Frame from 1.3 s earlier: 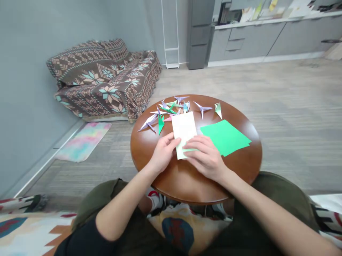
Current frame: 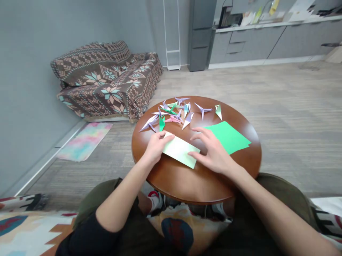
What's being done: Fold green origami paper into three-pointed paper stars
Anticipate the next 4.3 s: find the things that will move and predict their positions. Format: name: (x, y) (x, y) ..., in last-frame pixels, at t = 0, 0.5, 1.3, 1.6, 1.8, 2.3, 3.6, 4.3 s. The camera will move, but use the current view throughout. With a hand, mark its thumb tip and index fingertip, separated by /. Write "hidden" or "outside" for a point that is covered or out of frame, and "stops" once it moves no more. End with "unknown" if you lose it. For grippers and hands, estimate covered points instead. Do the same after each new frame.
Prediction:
pale green origami paper sheet: (181, 150) (189, 149) (186, 145) (189, 144) (191, 144) (194, 139) (188, 156) (188, 155)
left hand: (177, 137)/(173, 138) (187, 141)/(189, 133) (184, 139)/(186, 138) (181, 139)/(184, 137) (187, 152)/(187, 141) (171, 127)/(184, 135) (186, 141)/(188, 142) (186, 140)/(188, 142)
right hand: (190, 152)/(191, 143) (185, 151)/(191, 147) (195, 144)/(202, 147) (199, 142)/(200, 138) (195, 145)/(195, 140) (202, 139)/(198, 134) (189, 145)/(192, 150) (190, 145)/(192, 151)

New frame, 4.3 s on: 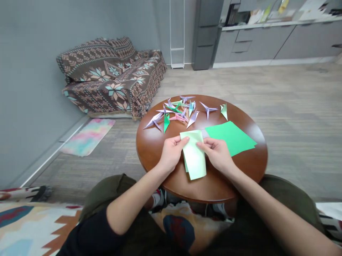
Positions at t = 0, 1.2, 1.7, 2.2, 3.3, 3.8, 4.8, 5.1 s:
left hand: (192, 138)/(194, 141) (190, 137)/(189, 140) (187, 142)/(184, 141) (194, 157)/(193, 149) (195, 161)/(193, 146) stops
right hand: (195, 143)/(197, 150) (195, 143)/(202, 151) (196, 147)/(201, 150) (200, 148)/(203, 142) (202, 153)/(205, 149) (203, 159)/(207, 149) (200, 157)/(193, 144) (199, 159)/(194, 142)

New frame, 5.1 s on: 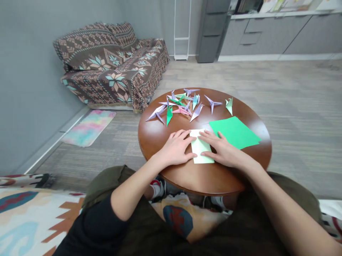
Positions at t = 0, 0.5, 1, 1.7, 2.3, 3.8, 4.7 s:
left hand: (197, 155)/(197, 139) (200, 156)/(197, 138) (197, 151)/(195, 141) (202, 144)/(206, 134) (206, 144)/(207, 134) (212, 159)/(205, 139) (211, 150)/(205, 136)
right hand: (202, 152)/(196, 136) (200, 156)/(196, 136) (203, 147)/(200, 137) (209, 147)/(206, 143) (211, 147)/(211, 151) (211, 136)/(211, 138) (214, 127)/(215, 129)

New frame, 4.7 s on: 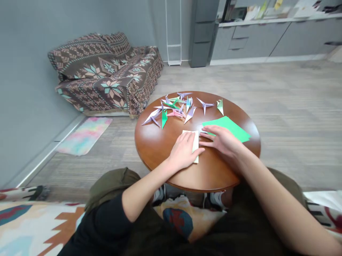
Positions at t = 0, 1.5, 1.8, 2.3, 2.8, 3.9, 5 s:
left hand: (205, 149)/(199, 136) (190, 142)/(190, 143) (192, 147)/(191, 154) (195, 145)/(196, 137) (187, 131)/(189, 138) (192, 147)/(195, 141) (187, 140)/(190, 135)
right hand: (206, 128)/(207, 129) (198, 138)/(204, 136) (201, 135)/(206, 137) (202, 132)/(203, 125) (197, 136)/(199, 141) (193, 143)/(197, 146) (199, 140)/(198, 140)

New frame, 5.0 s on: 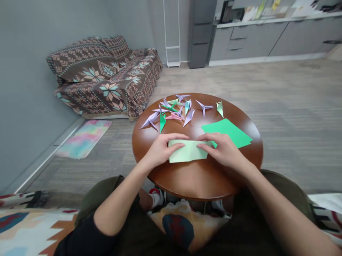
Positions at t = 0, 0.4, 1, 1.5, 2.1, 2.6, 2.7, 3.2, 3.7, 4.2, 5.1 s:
pale green origami paper sheet: (188, 151) (190, 148) (191, 149) (188, 152) (193, 151) (193, 151) (192, 150) (194, 149) (195, 150) (196, 151) (199, 165)
left hand: (185, 145)/(188, 140) (186, 143)/(188, 145) (189, 146)/(191, 148) (191, 148)/(194, 150) (195, 144)/(196, 140) (192, 143)/(192, 144) (192, 143)/(191, 144) (191, 142)/(190, 141) (189, 142)/(190, 141) (190, 142)/(190, 142) (199, 155)/(198, 159)
right hand: (198, 145)/(197, 144) (196, 144)/(194, 146) (196, 146)/(195, 150) (195, 148)/(195, 154) (197, 144)/(199, 149) (196, 142)/(202, 145) (197, 141)/(201, 144) (199, 138)/(202, 141) (200, 139)/(203, 141) (200, 139)/(203, 142) (194, 149)/(197, 154)

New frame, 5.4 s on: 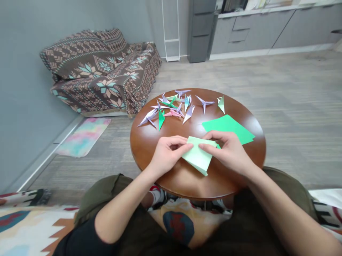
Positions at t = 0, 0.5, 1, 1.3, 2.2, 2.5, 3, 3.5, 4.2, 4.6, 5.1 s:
pale green origami paper sheet: (199, 155) (204, 156) (203, 156) (202, 154) (202, 157) (202, 157) (201, 158) (199, 154) (202, 157) (201, 163) (197, 160)
left hand: (195, 147)/(194, 151) (194, 146)/(197, 142) (193, 145)/(196, 140) (194, 145)/(192, 141) (191, 145)/(193, 140) (192, 146)/(194, 143) (194, 147)/(196, 140) (192, 144)/(191, 138) (196, 146)/(194, 141) (198, 149)/(194, 150) (200, 151)/(195, 150)
right hand: (198, 146)/(201, 149) (197, 147)/(199, 148) (198, 144)/(204, 149) (197, 145)/(203, 148) (197, 145)/(202, 150) (197, 145)/(205, 152) (197, 143)/(202, 150) (209, 131)/(208, 141) (199, 141)/(205, 146) (202, 140)/(205, 154) (197, 148)/(200, 152)

